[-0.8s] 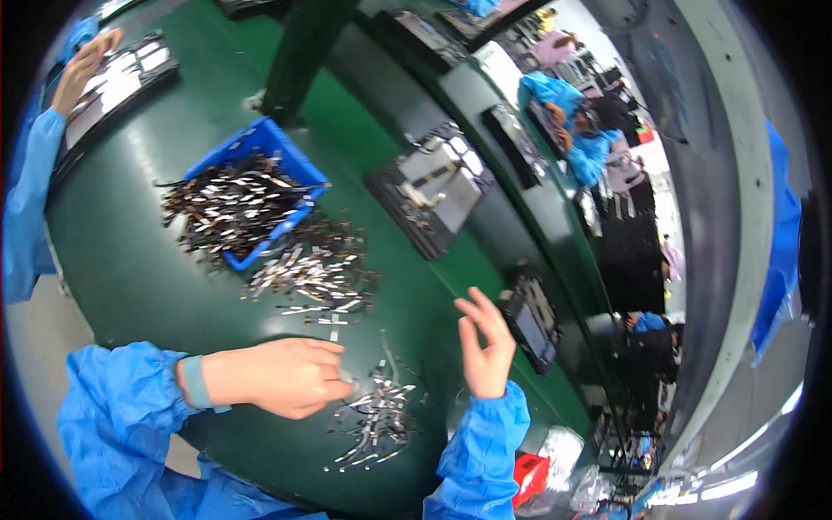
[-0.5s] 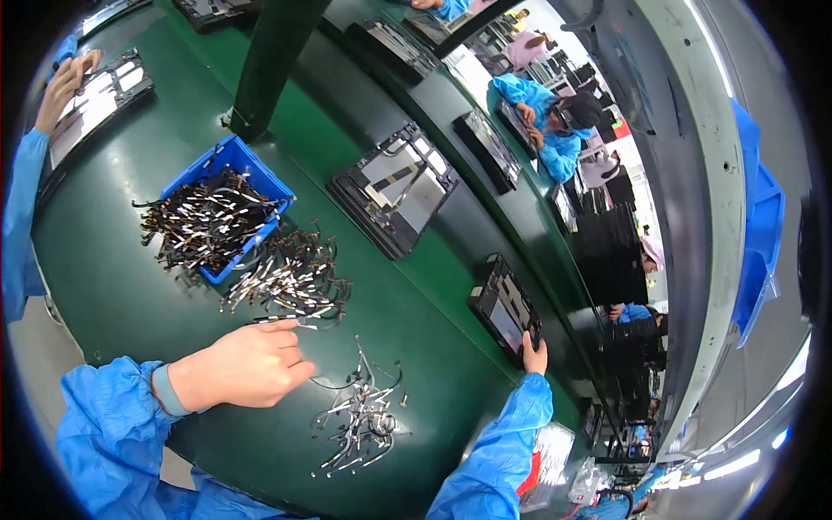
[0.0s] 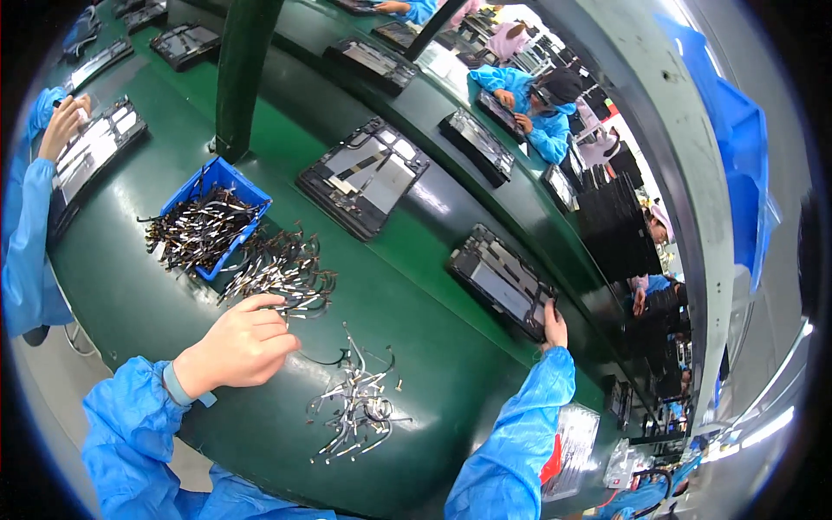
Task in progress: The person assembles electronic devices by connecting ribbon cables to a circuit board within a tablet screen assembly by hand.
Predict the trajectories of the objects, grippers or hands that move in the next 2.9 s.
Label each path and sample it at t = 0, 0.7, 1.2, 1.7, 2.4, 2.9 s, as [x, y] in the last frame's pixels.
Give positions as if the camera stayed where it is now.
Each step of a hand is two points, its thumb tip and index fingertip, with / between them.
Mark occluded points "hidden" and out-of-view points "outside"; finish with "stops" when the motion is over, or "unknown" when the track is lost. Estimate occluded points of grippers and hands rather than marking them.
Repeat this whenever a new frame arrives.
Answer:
black tablet screen assembly: [502, 282] [453, 436] stops
thin black ribbon cable: [321, 363] [365, 453] [422, 475] [435, 432] [434, 441] [435, 442]
left hand: [281, 352]/[290, 350] [352, 476]/[367, 477] [412, 486]/[417, 478] [401, 469]/[413, 458] [410, 455]/[421, 446] [411, 459]/[432, 451]
right hand: [545, 299]/[544, 304] [492, 393]/[478, 372] [441, 483]/[432, 464] [443, 431]/[444, 423] [442, 439]/[445, 430] [441, 440]/[445, 430]

